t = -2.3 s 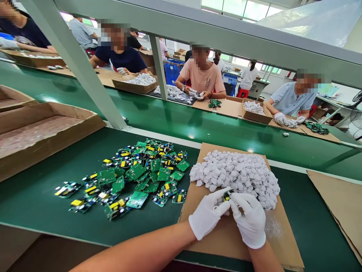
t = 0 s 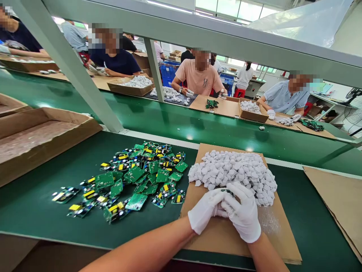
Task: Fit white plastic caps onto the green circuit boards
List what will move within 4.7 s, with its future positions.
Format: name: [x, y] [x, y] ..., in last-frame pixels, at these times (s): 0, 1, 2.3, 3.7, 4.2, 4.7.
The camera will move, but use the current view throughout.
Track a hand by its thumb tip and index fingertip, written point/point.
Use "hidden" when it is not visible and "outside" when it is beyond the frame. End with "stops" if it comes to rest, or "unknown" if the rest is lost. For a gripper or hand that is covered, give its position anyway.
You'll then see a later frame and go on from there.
green circuit board: [226, 192] [229, 193] [232, 195] [230, 192] [222, 172] [192, 137]
white plastic cap: hidden [228, 199] hidden [232, 199] [222, 179] [202, 165]
green circuit board: [181, 167] [181, 167] [181, 167] [181, 167] [181, 167] [188, 171]
left hand: [228, 193]/[231, 196] [234, 203]/[234, 195] [232, 196]/[231, 200] [227, 190]/[236, 194] [225, 172]/[225, 165] [195, 136]/[192, 133]
right hand: [226, 199]/[222, 194] [229, 194]/[224, 183] [227, 194]/[223, 184] [228, 194]/[227, 180] [229, 200]/[231, 180] [223, 200]/[217, 190]

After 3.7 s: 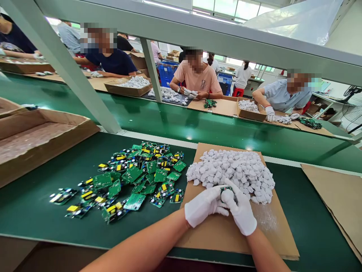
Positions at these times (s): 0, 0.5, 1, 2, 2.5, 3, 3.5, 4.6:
green circuit board: [226, 189] [217, 170] [190, 136] [153, 138] stops
white plastic cap: [227, 196] [217, 177] [197, 163] [155, 135] stops
green circuit board: [179, 166] [179, 166] [186, 170] [205, 181] [204, 171] [217, 183] [217, 183] [219, 205]
left hand: [224, 188]/[234, 192] [222, 170]/[222, 164] [193, 135]/[191, 132] [202, 176]/[215, 176] [201, 166]/[210, 171] [216, 181]/[222, 182] [215, 181]/[222, 183] [218, 206]/[228, 190]
right hand: [226, 193]/[225, 178] [227, 198]/[229, 178] [221, 199]/[215, 189] [224, 185]/[220, 172] [218, 188]/[217, 181] [239, 178]/[231, 179] [240, 177]/[231, 177] [234, 196]/[231, 184]

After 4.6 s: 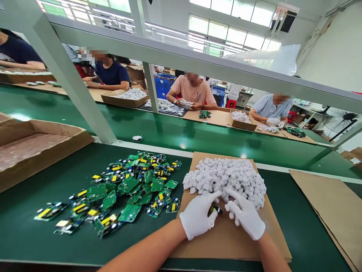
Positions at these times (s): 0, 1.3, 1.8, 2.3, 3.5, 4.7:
green circuit board: [215, 210] hidden hidden [224, 244] [224, 232] [217, 189]
left hand: [214, 212]/[223, 196] [242, 243]/[251, 238] [243, 224]/[231, 244] [233, 216]/[239, 229] [241, 244]/[247, 230] [216, 181]/[223, 181]
right hand: [228, 201]/[225, 190] [220, 253]/[201, 223] unknown

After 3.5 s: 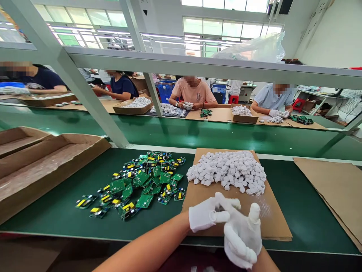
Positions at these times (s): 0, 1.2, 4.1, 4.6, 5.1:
green circuit board: [218, 209] [215, 177] hidden hidden [221, 174]
left hand: [231, 216]/[241, 208] [213, 169]/[221, 170] unknown
right hand: [255, 205]/[219, 198] [234, 170]/[230, 174] unknown

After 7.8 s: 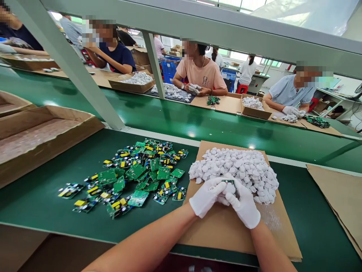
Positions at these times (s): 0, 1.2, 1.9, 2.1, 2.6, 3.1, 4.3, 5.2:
green circuit board: [227, 181] hidden [137, 126] stops
white plastic cap: [228, 189] hidden [137, 124] stops
green circuit board: hidden hidden [200, 143] [210, 166] [201, 163] [203, 164] [219, 179] [218, 179]
right hand: [225, 190]/[224, 176] [231, 199]/[227, 180] [232, 188]/[228, 180] [227, 188]/[223, 181] [214, 175]/[214, 164] [220, 173]/[220, 165] [241, 177]/[232, 186] [234, 180]/[228, 181]

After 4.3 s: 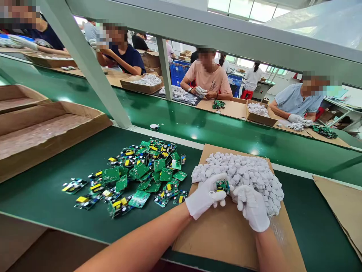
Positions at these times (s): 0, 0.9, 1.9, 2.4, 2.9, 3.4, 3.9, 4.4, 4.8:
green circuit board: [223, 186] [222, 185] [225, 186] [224, 187] [223, 187] [221, 187] [226, 189] [228, 191] [231, 192]
left hand: [228, 196]/[227, 175] [227, 194]/[229, 180] [230, 194]/[231, 179] [229, 197]/[231, 180] [232, 193]/[235, 190] [232, 196]/[231, 195] [233, 192]/[230, 199] [236, 201]/[238, 192] [233, 195]/[237, 196]
right hand: [246, 185]/[236, 194] [239, 188]/[232, 188] [240, 191]/[236, 186] [232, 193]/[232, 191] [230, 193]/[225, 185] [223, 200]/[227, 180] [225, 196]/[226, 178] [230, 192]/[227, 180] [235, 192]/[230, 179]

